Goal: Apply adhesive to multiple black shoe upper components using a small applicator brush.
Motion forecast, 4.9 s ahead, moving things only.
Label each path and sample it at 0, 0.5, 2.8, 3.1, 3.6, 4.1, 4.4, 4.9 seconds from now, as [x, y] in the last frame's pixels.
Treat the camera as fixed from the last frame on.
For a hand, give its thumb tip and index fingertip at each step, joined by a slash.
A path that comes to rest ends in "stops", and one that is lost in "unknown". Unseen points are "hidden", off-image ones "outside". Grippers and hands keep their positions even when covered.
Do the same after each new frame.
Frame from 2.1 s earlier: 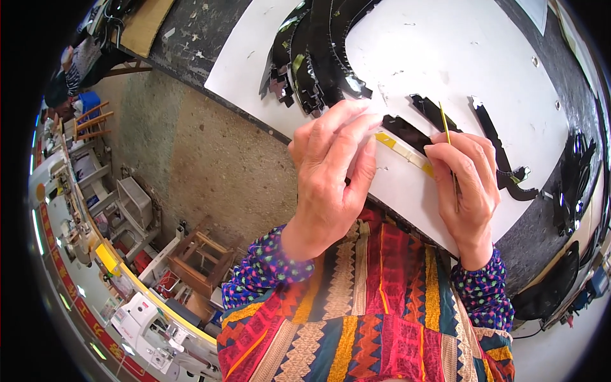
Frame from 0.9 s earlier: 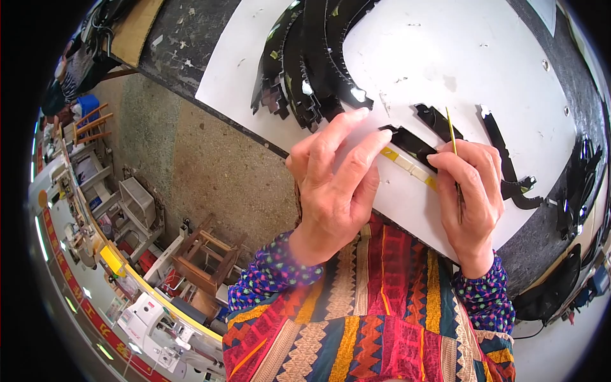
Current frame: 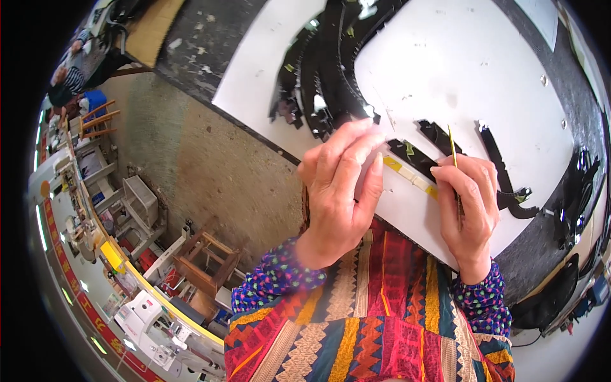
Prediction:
thin yellow applicator stick: [455, 162] [481, 135] hidden hidden hidden [513, 78] [486, 137] [531, 146]
curved black leather strip: [423, 164] [448, 132] [449, 171] [449, 175] [432, 184] [426, 194] [443, 197] [491, 171]
left hand: [374, 163]/[378, 135] [411, 153]/[402, 114] [434, 92]/[449, 101] [444, 95]/[456, 106] [426, 89]/[450, 94] [403, 109]/[439, 102] [415, 135]/[450, 119] [461, 144]/[473, 123]
right hand: [439, 181]/[439, 169] [463, 148]/[465, 143] [433, 22]/[434, 45] [418, 2]/[427, 32] outside/[408, 14] [519, 104]/[500, 85] [490, 158]/[476, 142] [509, 185]/[517, 157]

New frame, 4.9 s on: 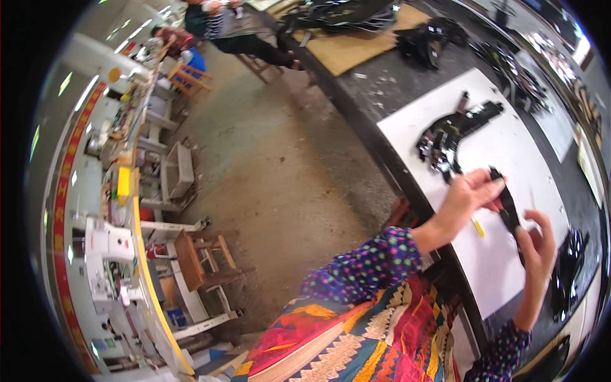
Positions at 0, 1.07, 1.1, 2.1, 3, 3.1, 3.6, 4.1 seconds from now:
thin yellow applicator stick: [534, 205] [495, 239] [496, 238] [473, 243] [490, 220] stops
yellow and white template strip: [476, 224] [468, 233] [468, 233] [460, 231] [473, 213] stops
left hand: [497, 183]/[503, 180] [448, 234]/[459, 227] [447, 235]/[459, 228] [436, 220]/[448, 216] [438, 216]/[455, 209] stops
right hand: [520, 233]/[526, 214] [489, 258]/[493, 240] [489, 257]/[493, 239] [463, 260]/[468, 240] [479, 237]/[484, 227] stops

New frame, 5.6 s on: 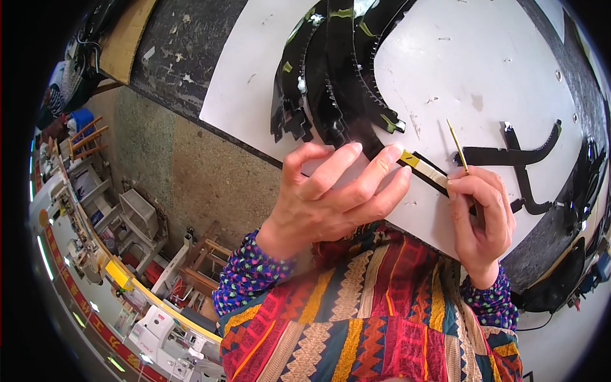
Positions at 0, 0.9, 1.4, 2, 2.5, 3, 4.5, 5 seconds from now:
thin yellow applicator stick: [464, 162] [461, 169] [460, 170] [460, 169] [471, 190] [457, 189] [446, 169] [443, 166]
yellow and white template strip: [432, 174] [433, 175] [432, 175] [433, 174] [438, 174] [440, 175] [426, 164] [413, 167]
left hand: [376, 188]/[402, 176] [378, 184]/[405, 174] [378, 185]/[404, 172] [379, 185]/[406, 171] [381, 185]/[408, 170] [391, 191]/[415, 171] [368, 164]/[393, 158] [359, 151]/[368, 139]
right hand: [453, 190]/[456, 179] [452, 192]/[454, 183] [451, 193]/[450, 184] [454, 194]/[452, 182] [477, 209]/[466, 187] [468, 203]/[457, 185] [448, 191]/[447, 181] [440, 196]/[442, 177]

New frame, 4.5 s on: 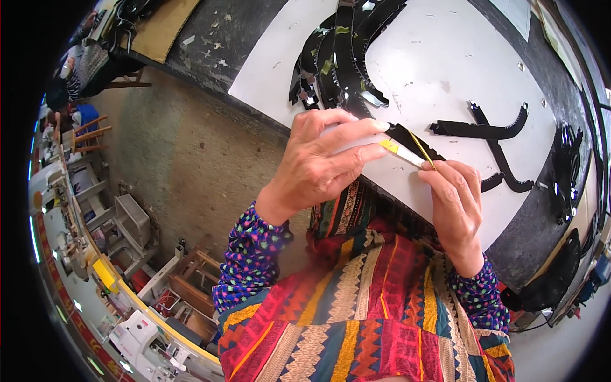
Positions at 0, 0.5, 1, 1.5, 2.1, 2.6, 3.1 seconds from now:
thin yellow applicator stick: [429, 160] [426, 158] [432, 166] [487, 184] [485, 175] stops
yellow and white template strip: [411, 157] [392, 158] [383, 153] [446, 161] [444, 145] stops
curved black leather strip: [485, 132] [485, 132] [492, 139] [502, 124] [480, 110] [463, 122] [439, 128]
curved black leather strip: [498, 155] [498, 155] [498, 155] [498, 155] [498, 155] [464, 149] [466, 146]
left hand: [360, 156]/[381, 149] [352, 142]/[360, 131] [422, 121]/[423, 100] [457, 100]/[453, 84] [442, 91]/[443, 77] [416, 106]/[419, 89] [391, 121]/[384, 97]
right hand: [432, 182]/[429, 168] [426, 188]/[425, 166] [434, 198]/[434, 183] [481, 202]/[485, 199] [478, 193]/[481, 189] stops

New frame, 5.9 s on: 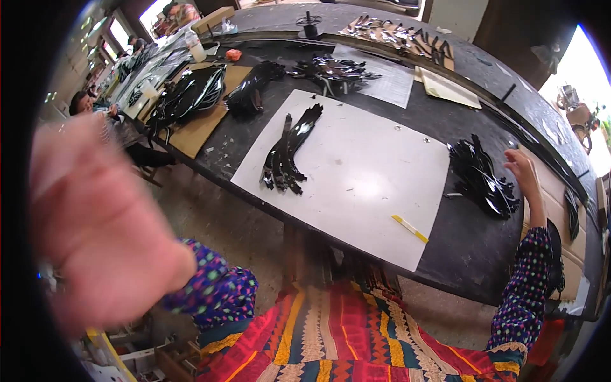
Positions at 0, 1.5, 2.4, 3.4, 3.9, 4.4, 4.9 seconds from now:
bunch of black leather strips: [288, 151] [328, 172] [327, 160] [336, 162] [352, 168] [369, 164] [390, 152]
small stack of black leather strips: hidden hidden hidden [339, 191] [345, 193] [341, 190] [268, 173]
right hand: [505, 167]/[505, 156] [337, 185]/[348, 166] [347, 180]/[348, 170] [357, 170]/[358, 169] [364, 159]/[360, 164] [377, 151]/[368, 155] [398, 182]/[405, 164]

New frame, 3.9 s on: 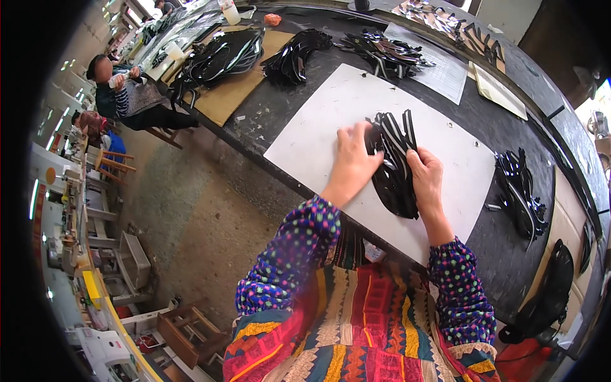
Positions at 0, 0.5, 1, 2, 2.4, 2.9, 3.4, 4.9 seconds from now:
thin yellow applicator stick: hidden hidden hidden [465, 235] [468, 215] [414, 182] [409, 187] [460, 180]
yellow and white template strip: [447, 233] [447, 233] [447, 233] [454, 245] [451, 222] [406, 190] [407, 196] [453, 186]
bunch of black leather strips: [399, 162] [416, 155] [450, 159] [412, 227] [408, 219] [396, 206] [391, 208] [413, 219]
small stack of black leather strips: [387, 186] [380, 181] [299, 151] [305, 145] stops
left hand: [378, 152]/[365, 120] [376, 140]/[369, 131] [295, 105]/[290, 81] [408, 206]/[427, 186] [396, 193]/[414, 161] [381, 181]/[384, 163] [367, 196]/[357, 154] [393, 203]/[398, 200]
right hand: [408, 151]/[402, 155] [424, 146]/[414, 148] [445, 186]/[455, 168] [457, 252]/[460, 244] [455, 233]/[457, 222] [403, 203]/[409, 186] [405, 207]/[409, 195] [454, 195]/[459, 189]

